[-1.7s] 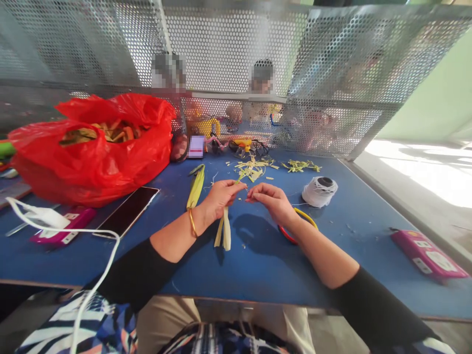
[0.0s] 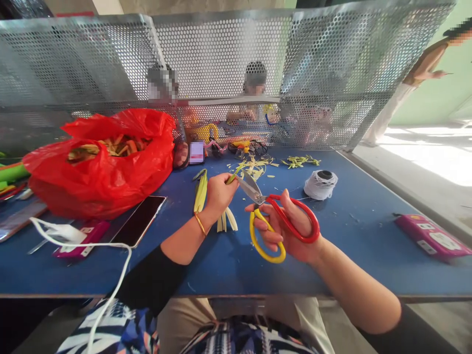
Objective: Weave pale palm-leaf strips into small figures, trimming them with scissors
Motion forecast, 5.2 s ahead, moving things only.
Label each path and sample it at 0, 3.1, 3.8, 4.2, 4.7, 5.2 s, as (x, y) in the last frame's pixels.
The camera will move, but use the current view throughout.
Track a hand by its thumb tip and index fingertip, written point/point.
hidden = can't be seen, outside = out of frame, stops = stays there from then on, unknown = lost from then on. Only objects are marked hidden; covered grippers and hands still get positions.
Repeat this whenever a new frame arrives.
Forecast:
bunch of pale palm-leaf strips: (226, 195) hidden (246, 199) (247, 193) (244, 191) (240, 193)
right hand: (278, 187)/(252, 212) (258, 206)/(252, 209) (244, 196)/(248, 201) (254, 186)/(260, 192) (249, 191)/(246, 185) (247, 190)/(242, 193)

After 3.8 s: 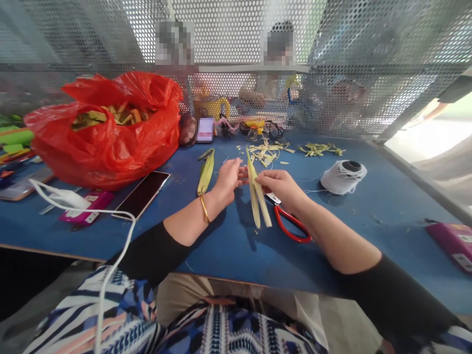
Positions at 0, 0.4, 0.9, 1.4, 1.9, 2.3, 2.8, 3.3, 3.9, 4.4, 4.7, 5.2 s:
bunch of pale palm-leaf strips: (254, 185) (257, 178) (254, 176) (249, 177) (246, 178) (248, 176) (247, 179) (246, 179) (259, 199) (259, 199) (259, 192) (256, 179)
left hand: (241, 160)/(247, 158) (255, 171)/(260, 168) (253, 175)/(257, 172) (253, 172)/(254, 171) (251, 175)/(253, 174) (254, 169)/(256, 169) (254, 175)/(256, 175) (257, 178)/(256, 179) (271, 203)/(269, 204) (276, 205)/(270, 206) (272, 194)/(269, 194) (260, 177)/(265, 180)
right hand: (253, 181)/(257, 188) (266, 171)/(272, 178) (260, 176)/(257, 169) (258, 174)/(251, 178) (267, 190)/(256, 196) (255, 178)/(261, 186) (266, 178)/(264, 182) (254, 183)/(246, 183) (254, 177)/(252, 178) (256, 176)/(255, 179) (266, 169)/(267, 172) (269, 167)/(269, 173)

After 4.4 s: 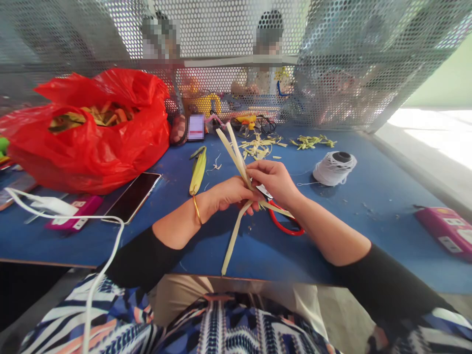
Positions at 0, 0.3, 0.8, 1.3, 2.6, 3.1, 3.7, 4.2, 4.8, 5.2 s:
bunch of pale palm-leaf strips: (251, 195) (251, 188) (248, 176) (241, 174) (239, 172) (246, 172) (253, 168) (253, 167) (239, 167) (253, 168)
left hand: (269, 201)/(262, 201) (264, 190)/(261, 190) (252, 173)/(256, 175) (249, 168)/(251, 171) unknown
right hand: (247, 172)/(246, 175) (256, 165)/(257, 167) (260, 162)/(260, 168) (257, 171)/(258, 177) (239, 186)/(231, 188) (251, 174)/(246, 180) (264, 161)/(265, 170) (262, 163)/(262, 172) (250, 183)/(238, 177) (259, 160)/(252, 163)

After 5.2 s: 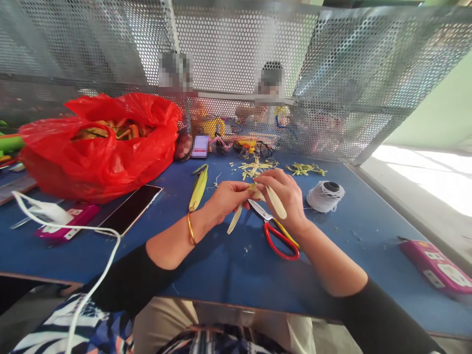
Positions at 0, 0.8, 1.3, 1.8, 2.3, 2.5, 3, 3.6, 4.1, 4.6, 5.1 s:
bunch of pale palm-leaf strips: (252, 191) (255, 187) (246, 188) (247, 191) (247, 192) (249, 192) (250, 192) (257, 205) (264, 211) (260, 204) (252, 195)
left hand: (261, 193)/(260, 196) (266, 198)/(259, 191) (248, 185)/(246, 182) (248, 186)/(244, 185) (253, 189)/(249, 190) (253, 189)/(252, 190) (253, 194)/(257, 194) (260, 206)/(263, 207) (270, 215)/(270, 218) (270, 211)/(266, 211) (261, 197)/(256, 199)
right hand: (259, 184)/(252, 185) (258, 186)/(260, 198) (261, 192)/(256, 188) (256, 189)/(253, 183) (270, 174)/(264, 184) (255, 188)/(258, 202) (254, 191)/(256, 201) (258, 190)/(260, 196) (290, 168)/(288, 174) (287, 168)/(288, 173) (262, 186)/(259, 182)

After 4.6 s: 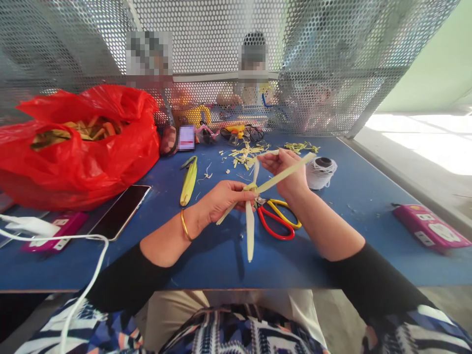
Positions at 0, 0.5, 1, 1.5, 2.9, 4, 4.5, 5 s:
bunch of pale palm-leaf strips: (251, 190) (242, 181) (245, 182) (228, 175) (229, 169) (233, 174) (243, 185) (251, 199)
left hand: (261, 195)/(257, 196) (251, 183)/(247, 185) (254, 186)/(250, 188) (237, 170)/(235, 171) (229, 163)/(235, 166) (235, 165)/(236, 175) (251, 180)/(242, 189) (264, 192)/(258, 205)
right hand: (276, 148)/(277, 154) (250, 170)/(247, 167) (250, 162)/(255, 167) (246, 187)/(252, 189) (237, 168)/(242, 177) (243, 163)/(250, 190) (243, 170)/(247, 177) (237, 178)/(241, 186)

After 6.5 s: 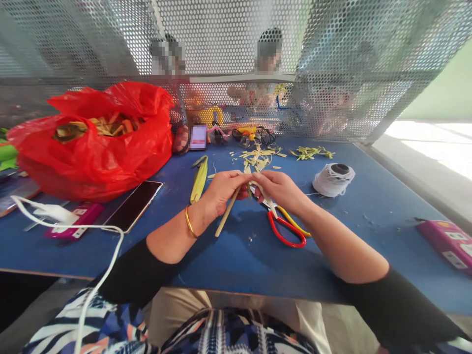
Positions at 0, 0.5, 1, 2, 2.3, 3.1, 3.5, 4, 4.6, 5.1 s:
bunch of pale palm-leaf strips: (247, 183) (245, 174) (247, 173) (248, 180) (255, 188) (261, 193) (262, 195) (258, 185) (259, 178) (247, 174)
left hand: (259, 176)/(249, 184) (250, 167)/(250, 172) (257, 174)/(252, 173) (255, 175)/(251, 179) (263, 185)/(258, 192) (269, 195)/(263, 206) (274, 201)/(271, 207) (258, 180)/(265, 189) (259, 181)/(267, 184) (251, 172)/(257, 169)
right hand: (249, 174)/(257, 188) (253, 175)/(256, 184) (248, 181)/(257, 197) (250, 177)/(256, 187) (254, 172)/(261, 183) (251, 180)/(256, 185) (250, 176)/(256, 182) (259, 161)/(264, 185) (264, 163)/(265, 174) (245, 187)/(250, 197)

